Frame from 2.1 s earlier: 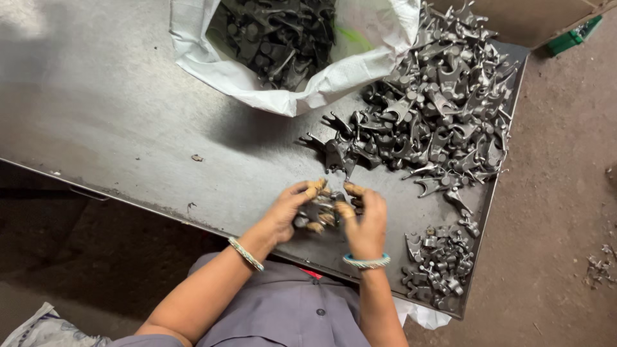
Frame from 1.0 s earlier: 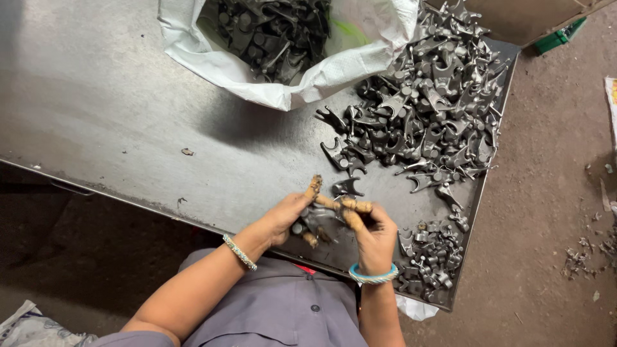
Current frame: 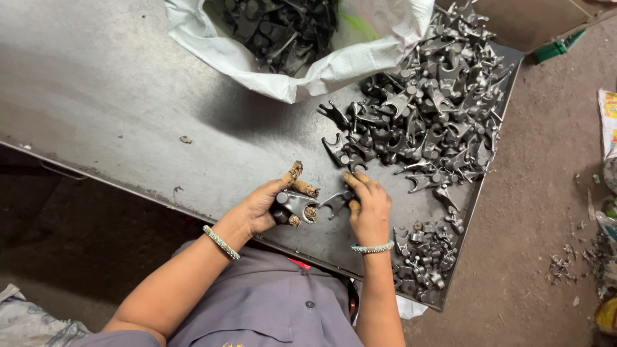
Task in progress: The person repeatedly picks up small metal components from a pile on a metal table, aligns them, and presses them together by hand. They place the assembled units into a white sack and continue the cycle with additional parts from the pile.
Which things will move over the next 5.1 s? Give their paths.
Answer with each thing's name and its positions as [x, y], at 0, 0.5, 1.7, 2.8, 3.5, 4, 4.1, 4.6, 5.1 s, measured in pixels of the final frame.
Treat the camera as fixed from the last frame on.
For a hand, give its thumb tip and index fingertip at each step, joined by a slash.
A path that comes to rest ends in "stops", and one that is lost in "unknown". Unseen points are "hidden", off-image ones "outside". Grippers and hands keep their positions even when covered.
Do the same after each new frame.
bunch of metal shift forks: [293, 205] [307, 214] hidden hidden hidden hidden hidden hidden hidden
metal shift fork: [336, 201] [365, 223] [485, 292] hidden hidden hidden hidden hidden hidden
metal shift fork: [345, 192] [339, 202] [339, 202] [360, 218] [293, 177] [315, 195] [312, 192] [291, 162] [317, 197]
metal shift fork: [335, 151] [335, 151] [335, 151] [322, 179] [332, 187] [341, 184] [342, 184] [351, 182] [335, 188]
metal shift fork: [356, 162] [356, 162] [356, 162] [356, 162] [364, 194] [349, 191] [330, 191] hidden hidden
metal shift fork: [334, 115] [334, 115] [334, 115] [320, 140] stops
left hand: [291, 173]/[308, 190] [303, 186]/[317, 197] [288, 54]/[286, 44] [323, 193]/[332, 165] [288, 153]/[306, 165] [318, 168]/[339, 175] [312, 165]/[334, 173] [281, 142]/[298, 143] [312, 170]/[333, 173]
right hand: [354, 203]/[350, 177] [378, 228]/[378, 204] [483, 304]/[502, 310] [371, 222]/[362, 208] [357, 200]/[359, 181] [359, 192]/[362, 174] [353, 186]/[359, 173] [367, 186]/[361, 182] [355, 177]/[357, 173]

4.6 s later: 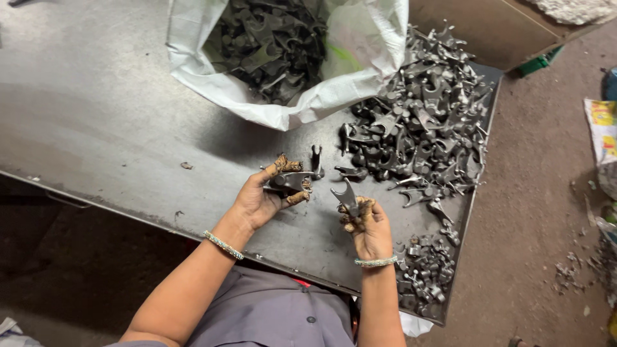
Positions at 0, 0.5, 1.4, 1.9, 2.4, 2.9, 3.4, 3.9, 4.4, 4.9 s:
metal shift fork: [287, 182] [315, 215] hidden hidden hidden hidden hidden hidden hidden hidden
metal shift fork: [347, 199] [332, 205] hidden hidden hidden hidden hidden hidden hidden hidden
metal shift fork: [351, 173] [351, 173] [349, 186] [351, 196] [360, 202] [501, 316] hidden hidden hidden hidden
metal shift fork: [316, 162] [316, 162] [316, 162] [316, 162] [315, 155] [309, 166] [327, 185] [327, 199] [328, 182] hidden
left hand: [277, 164]/[294, 164] [309, 189]/[329, 191] [323, 123]/[302, 83] [324, 200]/[319, 182] [329, 165]/[317, 143] [323, 153]/[313, 146] [319, 171]/[319, 169] [319, 183]/[323, 173] [341, 157]/[340, 150] [371, 154]/[368, 120]
right hand: [363, 202]/[356, 199] [350, 194]/[352, 191] [355, 192]/[355, 187] [371, 197]/[361, 194] [378, 208]/[369, 206] [503, 301]/[510, 311] [382, 224]/[388, 211] [329, 212]/[347, 194] [354, 172]/[381, 153] [358, 161]/[397, 130]

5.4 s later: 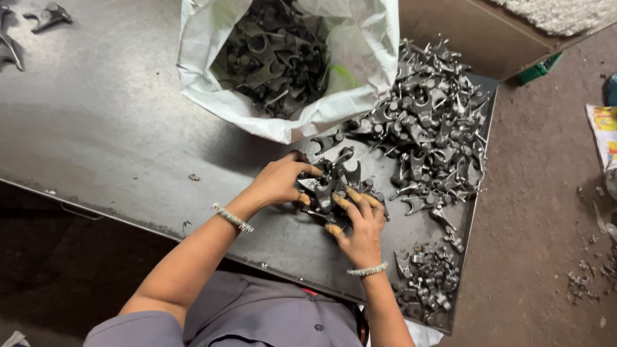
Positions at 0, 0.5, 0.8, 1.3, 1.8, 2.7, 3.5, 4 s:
heap of metal shift forks: [335, 185] [325, 188] [321, 183] [323, 181] stops
metal shift fork: hidden hidden [352, 194] [377, 207] [311, 228] [318, 231] [295, 214] [310, 232]
metal shift fork: hidden hidden hidden hidden [359, 210] [342, 215] [308, 200] hidden
left hand: [306, 201]/[322, 167] [301, 216]/[301, 168] [304, 210]/[300, 168] [325, 217]/[320, 189] [316, 198]/[335, 203] [321, 198]/[338, 196] [286, 182]/[309, 173] [327, 209]/[334, 193]
right hand: [330, 228]/[341, 198] [339, 221]/[361, 198] [340, 209]/[351, 187] [396, 208]/[384, 201] [383, 204]/[364, 195] [365, 208]/[360, 198] [345, 229]/[364, 220] [372, 233]/[368, 217]

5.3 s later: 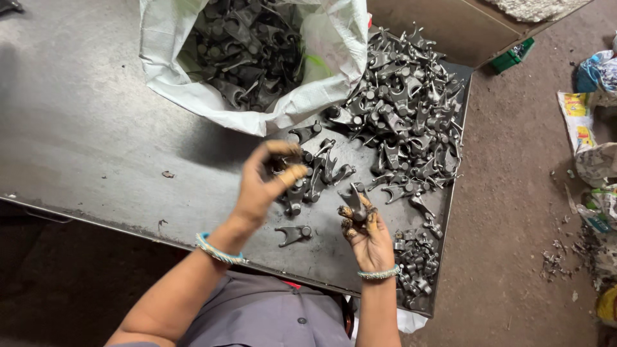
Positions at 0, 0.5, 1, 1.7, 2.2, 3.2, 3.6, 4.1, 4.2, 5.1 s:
metal shift fork: [355, 202] [318, 219] [296, 222] hidden hidden hidden hidden hidden hidden hidden
metal shift fork: hidden [364, 199] [362, 205] [411, 238] hidden hidden hidden hidden hidden hidden
metal shift fork: hidden hidden hidden hidden hidden [347, 218] [328, 215] [311, 215] [319, 219] [282, 226]
left hand: [301, 172]/[294, 152] [310, 190]/[323, 196] [310, 198]/[317, 188] [307, 203]/[306, 193] [285, 233]/[262, 173] [303, 209]/[288, 156] [302, 206]/[287, 166] [290, 200]/[282, 171] [289, 201]/[281, 175] [286, 187]/[305, 199]
right hand: [372, 214]/[361, 201] [347, 203]/[359, 190] [373, 205]/[376, 187] [409, 230]/[415, 222] [474, 270]/[492, 268] [363, 224]/[375, 216] [353, 214]/[358, 214] [292, 227]/[325, 203] [301, 223]/[331, 204] [331, 206]/[328, 196]

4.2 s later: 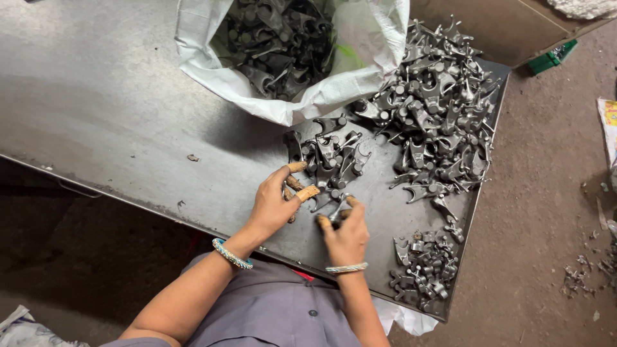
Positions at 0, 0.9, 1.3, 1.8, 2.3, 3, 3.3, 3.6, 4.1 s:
metal shift fork: [336, 213] [299, 217] [270, 199] [274, 209] [285, 221] hidden hidden hidden hidden
metal shift fork: hidden [326, 208] [285, 190] [292, 201] [302, 212] hidden hidden hidden hidden
metal shift fork: hidden hidden [329, 221] [333, 214] [347, 217] [312, 214] [296, 202] [291, 200] [309, 213]
metal shift fork: hidden hidden hidden hidden hidden hidden [338, 194] [340, 215] [344, 215]
left hand: [308, 193]/[302, 166] [307, 179]/[324, 192] [274, 161]/[290, 174] [290, 174]/[302, 186] [304, 191]/[313, 192] [309, 184]/[328, 201] [292, 176]/[312, 186] [288, 175]/[305, 182] [307, 188]/[330, 194]
right hand: [319, 216]/[350, 199] [350, 201]/[347, 191] [332, 230]/[346, 204] [338, 225]/[357, 203] [352, 226]/[368, 207] [346, 195]/[354, 184] [326, 200]/[342, 186] [333, 223]/[347, 221] [361, 210]/[357, 202]

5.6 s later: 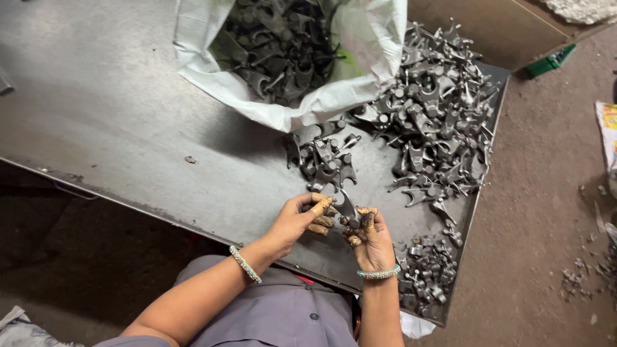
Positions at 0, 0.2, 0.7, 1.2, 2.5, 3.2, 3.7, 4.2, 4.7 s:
metal shift fork: [347, 208] [341, 202] [308, 202] hidden hidden hidden hidden hidden hidden
metal shift fork: [292, 150] [292, 150] [292, 150] [286, 152] [293, 200] [303, 210] [303, 213] [292, 208] [297, 209]
metal shift fork: hidden hidden hidden hidden [352, 187] [361, 202] [330, 217] [301, 220] [302, 223]
metal shift fork: hidden hidden hidden hidden hidden [341, 191] [341, 191] [351, 201] [367, 210]
left hand: [325, 203]/[332, 201] [317, 198]/[327, 195] [309, 186]/[314, 179] [308, 160]/[292, 142] [292, 173]/[318, 186] [303, 189]/[327, 197] [303, 188]/[332, 199] [294, 180]/[319, 193] [299, 184]/[325, 195]
right hand: [369, 214]/[362, 210] [347, 221]/[362, 213] [323, 203]/[339, 188] [322, 193]/[350, 175] [357, 196]/[365, 188] [379, 213]/[373, 205] [356, 221]/[362, 212] [347, 211]/[365, 201] [383, 217]/[375, 207]

